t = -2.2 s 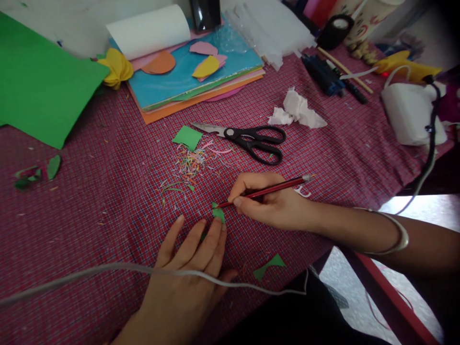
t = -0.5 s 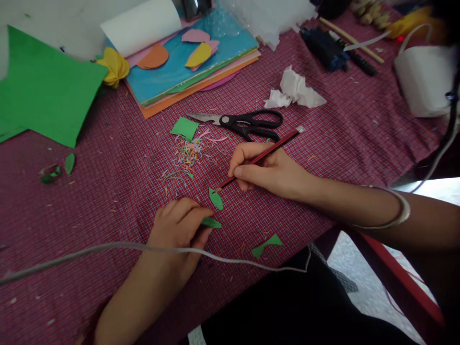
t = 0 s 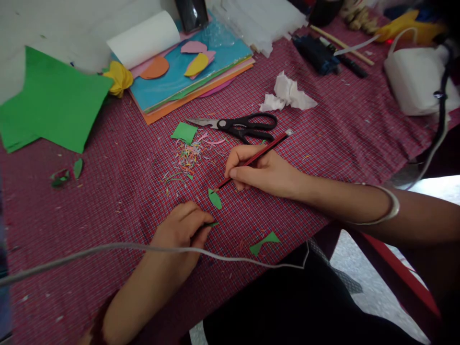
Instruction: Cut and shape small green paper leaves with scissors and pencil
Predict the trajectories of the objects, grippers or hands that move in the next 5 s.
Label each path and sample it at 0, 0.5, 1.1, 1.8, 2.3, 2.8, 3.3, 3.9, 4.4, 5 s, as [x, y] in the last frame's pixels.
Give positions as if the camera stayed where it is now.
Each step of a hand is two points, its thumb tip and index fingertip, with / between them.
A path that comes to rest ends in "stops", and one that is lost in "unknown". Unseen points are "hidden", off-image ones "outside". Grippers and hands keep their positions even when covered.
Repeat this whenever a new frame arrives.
red and black pencil: [254, 158] [256, 159] [251, 189] [248, 186] [245, 184] [248, 183] [248, 185] [251, 183] [251, 182] [248, 184]
small green paper leaf: [211, 224] [212, 211] [210, 211] [210, 212] [209, 210] stops
left hand: [207, 223]/[215, 226] [205, 226]/[215, 212] [204, 249]/[219, 227] [200, 252]/[219, 228] [205, 245]/[221, 227] [219, 250]/[223, 228] [217, 249]/[222, 226] [216, 248]/[222, 226] stops
right hand: [229, 173]/[234, 178] [229, 173]/[235, 178] [233, 205]/[233, 208] [228, 199]/[230, 203] [224, 195]/[224, 200] [228, 194]/[229, 200] [228, 198]/[231, 202] [230, 196]/[234, 200] [230, 196]/[234, 200] [225, 198]/[227, 203]

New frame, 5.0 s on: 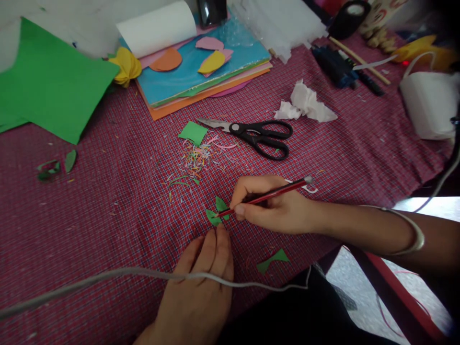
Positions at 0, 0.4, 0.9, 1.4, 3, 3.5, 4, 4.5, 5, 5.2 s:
red and black pencil: [264, 197] [264, 199] [269, 175] [243, 163] hidden [321, 89] [294, 100] [282, 108] [265, 112] [267, 113]
small green paper leaf: [222, 207] [222, 207] [222, 207] [220, 218] [39, 157] stops
small green paper leaf: [213, 218] [213, 218] [215, 220] [203, 216] hidden hidden hidden hidden hidden hidden
left hand: [226, 267]/[230, 242] [227, 267]/[231, 240] [216, 259]/[230, 239] [212, 222]/[214, 225] outside [188, 227]/[172, 240] [172, 184]/[172, 192] [174, 191]/[173, 189] [176, 147]/[185, 131] [183, 136]/[188, 136]
right hand: [238, 210]/[240, 217] [239, 212]/[243, 219] [244, 187]/[240, 191] [261, 161]/[241, 157] unknown

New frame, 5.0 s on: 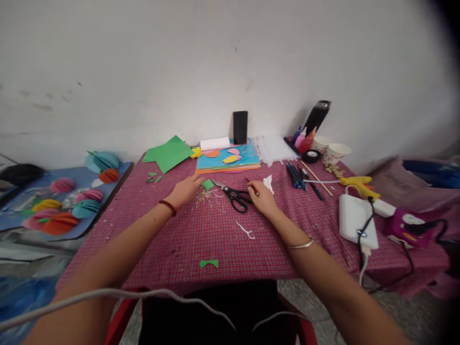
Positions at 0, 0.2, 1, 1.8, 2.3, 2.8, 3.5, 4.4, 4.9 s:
red and black pencil: [252, 186] [252, 187] [233, 170] stops
black-handled scissors: [231, 193] [231, 193] [231, 193] [230, 192] [221, 204] [209, 207] [191, 211] stops
small green paper square: [208, 184] [208, 183] [188, 204] [174, 190] [171, 197] [170, 195] [171, 200] stops
left hand: [197, 186]/[205, 182] [203, 183]/[205, 184] [176, 206]/[182, 203] [172, 193]/[169, 196] [171, 198]/[170, 195] [171, 197]/[169, 195] [174, 199]/[174, 199] stops
right hand: [250, 187]/[247, 186] [250, 187]/[247, 185] [190, 200]/[190, 194] [236, 200]/[234, 193] [218, 210]/[215, 194] unknown

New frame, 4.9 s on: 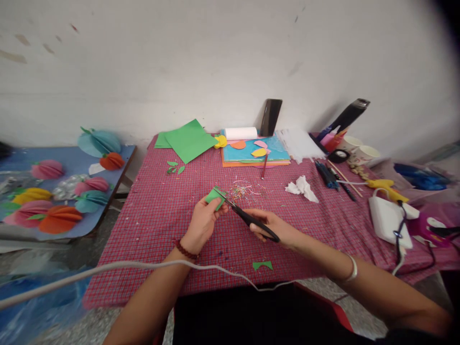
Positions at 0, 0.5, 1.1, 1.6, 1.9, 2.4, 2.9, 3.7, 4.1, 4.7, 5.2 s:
black-handled scissors: [243, 215] [244, 215] [244, 216] [274, 203] [292, 204] [298, 203] [298, 203] [298, 203] [294, 204] [284, 209] [255, 210]
small green paper square: [215, 198] [217, 200] [220, 202] [219, 200] [224, 201] [233, 210] [244, 218] [239, 216] [232, 210] [220, 197] [221, 199]
left hand: [224, 198]/[221, 199] [225, 200]/[222, 200] [228, 203]/[226, 203] [227, 203]/[224, 202] [231, 206]/[227, 205] [240, 214]/[236, 213] [241, 215]/[236, 217] [242, 217]/[239, 218] [236, 211]/[233, 211] [225, 200]/[223, 202] [226, 200]/[223, 199]
right hand: [249, 227]/[238, 214] [251, 226]/[238, 214] [249, 228]/[238, 215] [275, 213]/[268, 196] [302, 213]/[295, 200] [246, 210]/[243, 209] [246, 213]/[249, 215] [249, 213]/[250, 216] [304, 215]/[300, 207] [292, 231]/[280, 203] [256, 230]/[244, 206]

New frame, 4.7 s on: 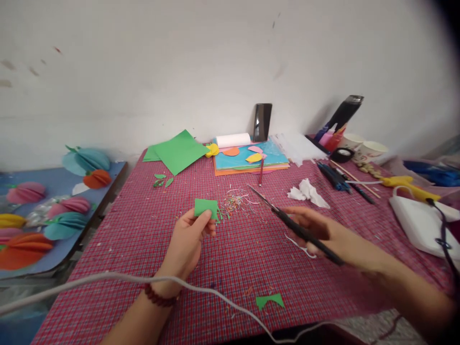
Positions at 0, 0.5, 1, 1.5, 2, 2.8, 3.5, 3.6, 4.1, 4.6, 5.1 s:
black-handled scissors: [287, 219] [250, 222] [250, 226] [253, 227] [254, 229] [259, 221] [255, 225] stops
small green paper square: [206, 209] [208, 211] [208, 216] [212, 217] [211, 218] [204, 209] [215, 216] stops
left hand: [213, 212]/[211, 215] [214, 213]/[210, 211] [216, 217]/[215, 215] [219, 218]/[218, 219] [220, 219]/[219, 219] [212, 211]/[208, 213] [222, 216]/[220, 218] stops
right hand: [302, 248]/[282, 212] [254, 250]/[237, 219] [255, 252]/[238, 224] [258, 253]/[240, 225] [258, 254]/[240, 226] [261, 243]/[244, 217] [259, 250]/[242, 224] stops

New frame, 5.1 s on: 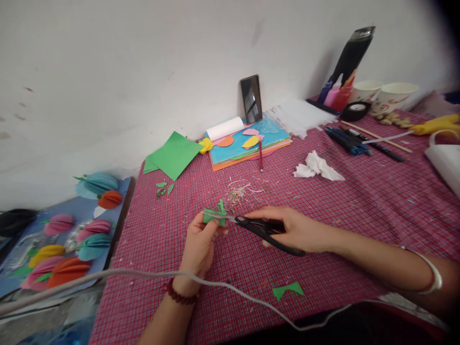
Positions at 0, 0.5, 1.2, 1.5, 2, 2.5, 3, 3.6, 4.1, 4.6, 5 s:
black-handled scissors: [252, 224] [255, 216] [310, 200] [338, 201] [333, 199] stops
small green paper square: [214, 218] [213, 217] [192, 202] [201, 206] [195, 204] [192, 204] [190, 204] [192, 204] [213, 211] [232, 223] [227, 221]
thin green paper strip: [222, 207] [222, 207] [222, 207] [222, 207] [222, 207] [225, 189] [211, 185] stops
thin green paper strip: hidden hidden [220, 210] [220, 210] [220, 210] [220, 210] [220, 210] [220, 199] [215, 182] stops
left hand: [221, 217]/[220, 219] [220, 218]/[219, 217] [200, 209]/[195, 214] [205, 212]/[199, 215] [199, 211]/[194, 215] [195, 211]/[190, 213] [191, 209]/[188, 210] [194, 209]/[191, 209] [212, 216]/[210, 219] [232, 224]/[227, 228] [226, 224]/[223, 223]
right hand: [263, 244]/[241, 220] [264, 233]/[246, 211] [328, 214]/[304, 193] [347, 208]/[330, 195] [247, 200]/[249, 201] [231, 189]/[230, 191] [224, 200]/[218, 204] [225, 194]/[221, 197] [214, 211]/[220, 211] [231, 223]/[235, 222] [230, 222]/[231, 219]

